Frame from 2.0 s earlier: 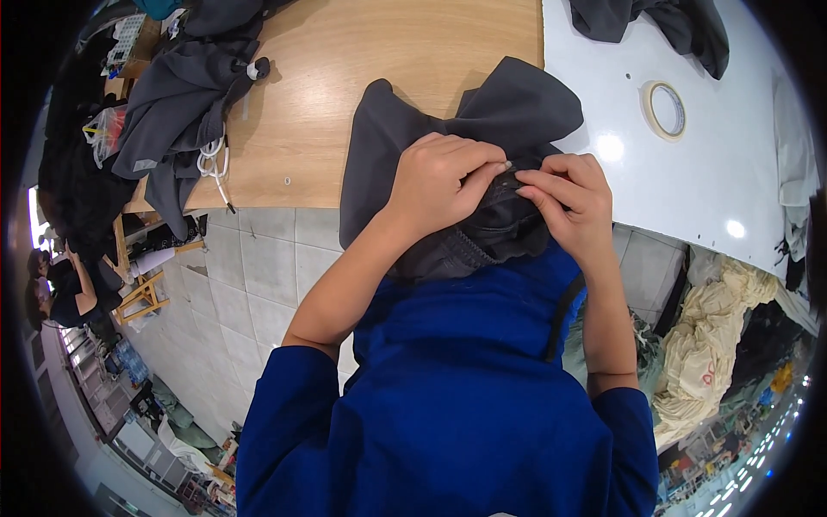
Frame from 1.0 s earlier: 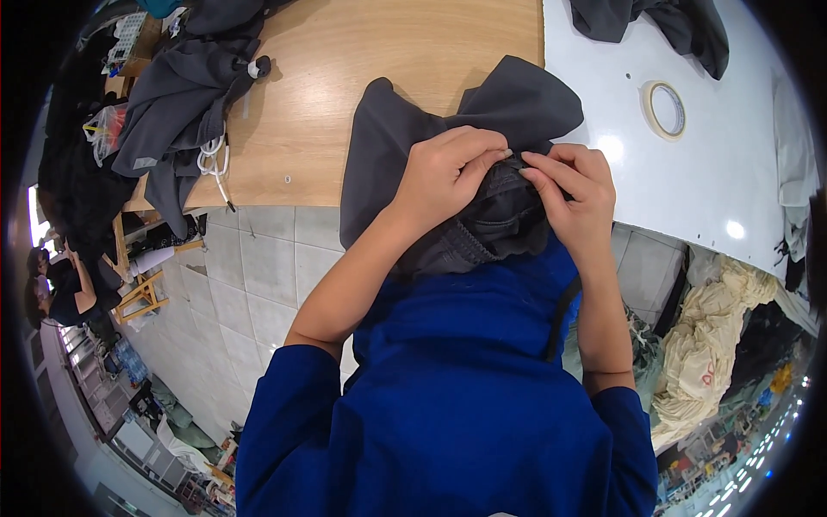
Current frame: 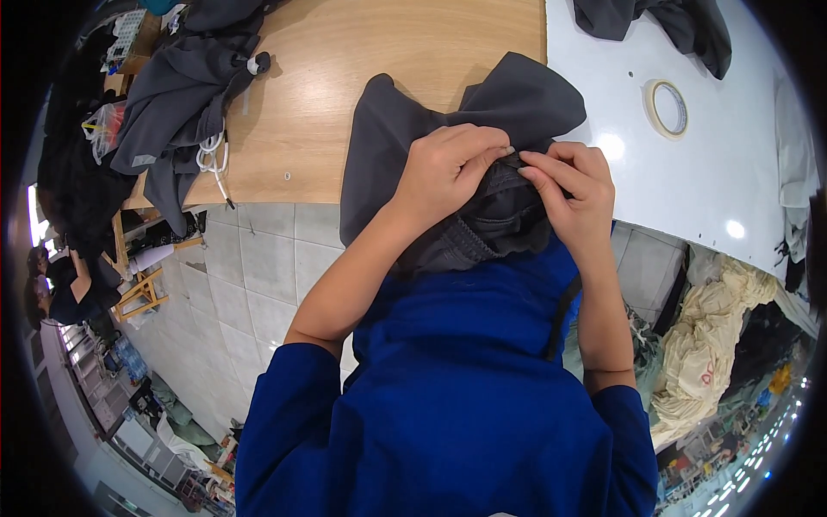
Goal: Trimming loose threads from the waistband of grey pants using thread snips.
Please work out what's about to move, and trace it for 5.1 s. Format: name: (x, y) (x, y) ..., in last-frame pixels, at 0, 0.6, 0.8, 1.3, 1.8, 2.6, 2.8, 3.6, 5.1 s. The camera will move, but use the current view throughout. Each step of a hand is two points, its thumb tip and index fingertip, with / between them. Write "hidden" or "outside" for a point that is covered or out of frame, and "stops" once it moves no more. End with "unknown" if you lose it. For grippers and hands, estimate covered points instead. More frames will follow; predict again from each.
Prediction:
grey pants: (469, 159) (470, 160) (474, 159) (472, 158) (482, 165) (482, 169) (481, 170) (481, 155) (477, 173)
red-handled thread snips: hidden (526, 162) (542, 159) (557, 176) (541, 185) (539, 172) (540, 173) (542, 187) (544, 187)
left hand: (500, 149)/(501, 144) (493, 150)/(493, 144) (485, 195)/(488, 189) (485, 181)/(480, 156) (488, 151)/(477, 147) (491, 144)/(481, 141) (486, 141)/(479, 140) (480, 187)/(469, 179) (482, 156)/(479, 168)
right hand: (526, 173)/(529, 154) (530, 172)/(534, 153) (543, 170)/(549, 149) (545, 180)/(550, 158) (530, 190)/(536, 167) (508, 177)/(514, 154) (506, 177)/(513, 155) (530, 191)/(539, 166) (532, 190)/(539, 164)

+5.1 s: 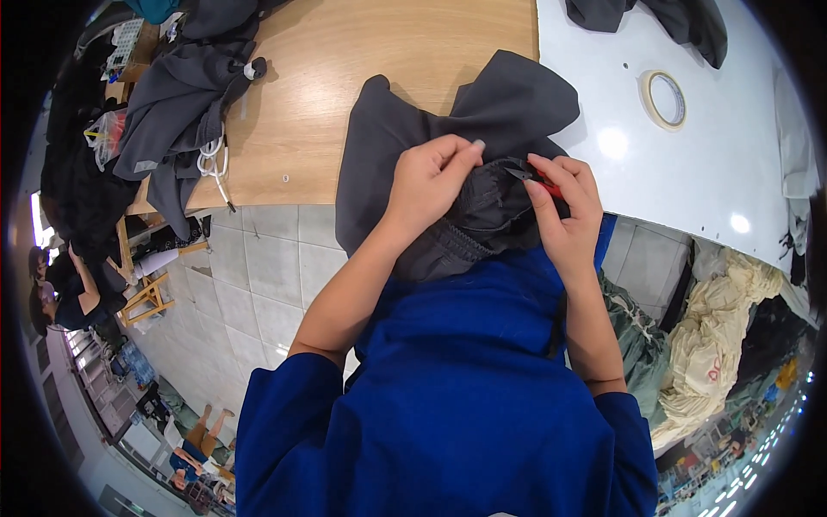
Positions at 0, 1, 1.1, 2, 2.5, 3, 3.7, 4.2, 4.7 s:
grey pants: (473, 171) (469, 151) (468, 152) (468, 172) (464, 163) (471, 151) (466, 165) (466, 162) (472, 170)
red-handled thread snips: (540, 182) (534, 183) (527, 184) (532, 183) (546, 191) (553, 222) (561, 245) stops
left hand: (477, 154)/(475, 166) (479, 160)/(477, 142) (479, 161)/(477, 141) (474, 155)/(473, 150) (467, 149)/(460, 147) (489, 209)/(499, 189) (491, 238)/(517, 211) (492, 233)/(518, 210) (493, 206)/(511, 158)
right hand: (529, 185)/(535, 159) (520, 192)/(516, 167) (517, 193)/(512, 169) (526, 192)/(526, 164) (543, 197)/(548, 170) (545, 231)/(554, 197) (554, 257)/(556, 224) (550, 255)/(549, 227) (528, 253)/(544, 207)

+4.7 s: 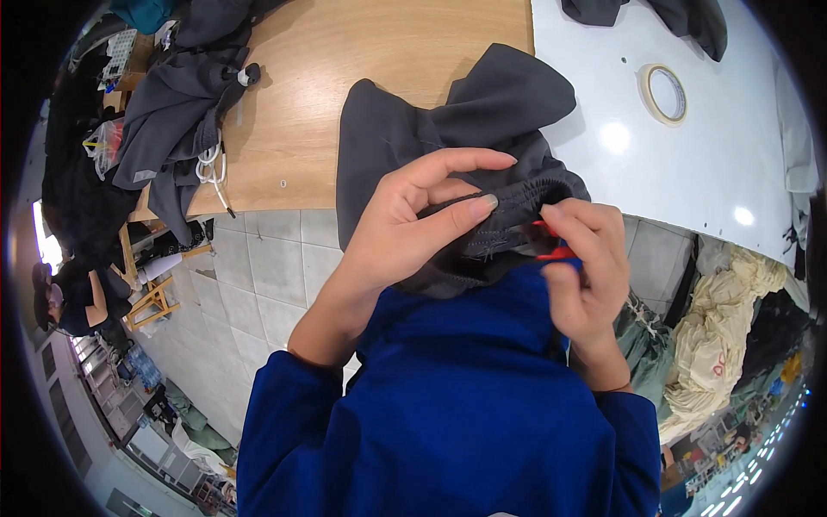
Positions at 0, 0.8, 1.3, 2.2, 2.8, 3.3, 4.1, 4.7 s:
grey pants: (465, 174) (468, 155) (467, 164) (464, 169) (465, 165) (462, 162) stops
red-handled thread snips: (554, 243) (590, 271) (558, 231) (546, 245) (518, 311) (574, 238) (533, 327) (550, 238)
left hand: (487, 210)/(505, 160) (474, 196)/(475, 141) (480, 211)/(478, 146) (494, 218)/(492, 144) (495, 217)/(494, 142) (487, 206)/(489, 142) (482, 208)/(452, 104) (481, 210)/(451, 100)
right hand: (524, 256)/(538, 211) (535, 309)/(558, 228) (531, 245)/(549, 201) (537, 257)/(540, 215) (516, 325)/(508, 284) (555, 262)/(573, 207) (486, 297)/(491, 274) (538, 253)/(544, 213)

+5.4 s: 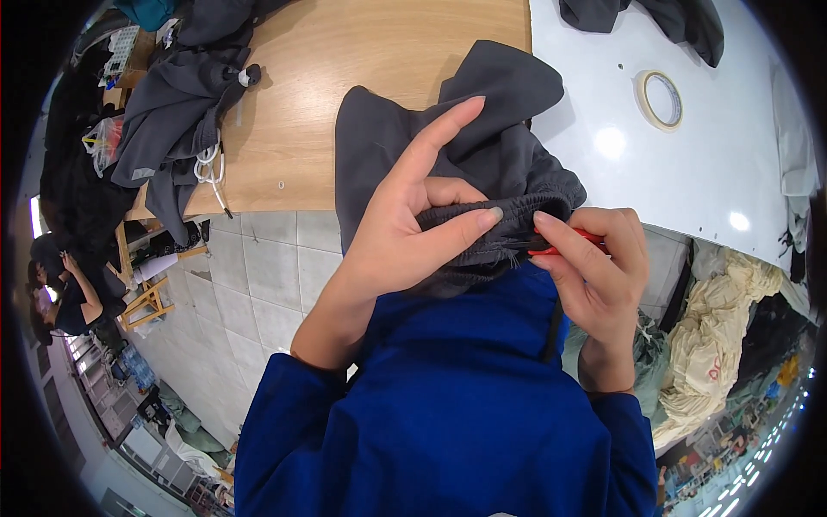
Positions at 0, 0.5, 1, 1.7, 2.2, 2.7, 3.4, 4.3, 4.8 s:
red-handled thread snips: (545, 244) (542, 247) (547, 247) (548, 245) (549, 248) (547, 246) (541, 244) (557, 250) (530, 381)
left hand: (486, 217)/(460, 105) (495, 221)/(475, 112) (491, 218)/(471, 112) (488, 217)/(468, 115) (484, 215)/(461, 113) (488, 215)/(469, 116) (492, 218)/(476, 118) (491, 221)/(470, 115) (490, 211)/(467, 112)
right hand: (535, 259)/(537, 219) (525, 269)/(534, 219) (534, 267)/(536, 228) (532, 264)/(542, 221) (531, 267)/(545, 222) (533, 264)/(543, 223) (522, 267)/(534, 218) (526, 274)/(546, 224) (490, 348)/(494, 330)

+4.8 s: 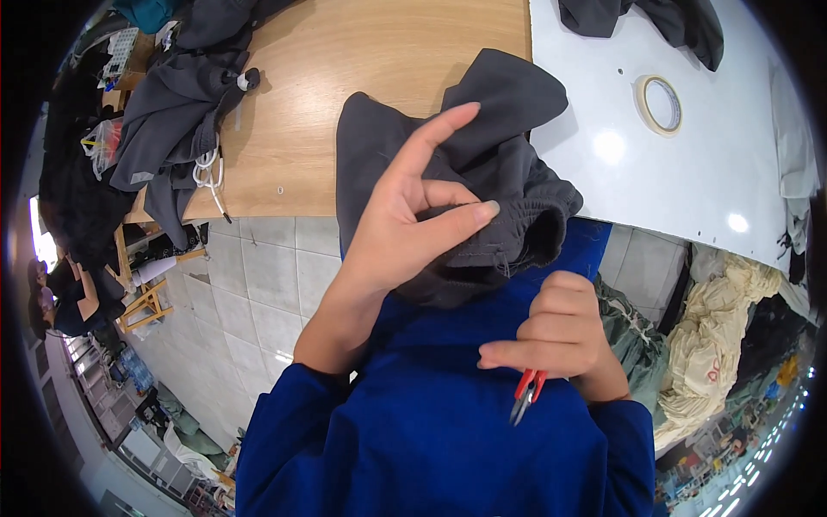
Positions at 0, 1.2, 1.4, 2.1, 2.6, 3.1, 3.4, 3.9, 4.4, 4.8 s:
red-handled thread snips: (529, 388) (549, 267) (548, 268) (545, 272) (549, 272) (539, 273) (513, 316) (546, 255) stops
left hand: (488, 219)/(465, 119) (492, 226)/(474, 118) (492, 228)/(474, 120) (493, 230)/(476, 123) (494, 229)/(474, 121) (499, 232)/(478, 121) (502, 229)/(481, 125) (490, 221)/(466, 117) (491, 224)/(462, 114) (492, 221)/(462, 110)
right hand: (488, 355)/(493, 337) (535, 284)/(545, 241) (532, 286)/(543, 242) (530, 288)/(538, 249) (533, 288)/(548, 245) (529, 288)/(538, 249) (489, 291)/(497, 248) (528, 274)/(544, 219) (533, 273)/(540, 227) (531, 273)/(547, 217)

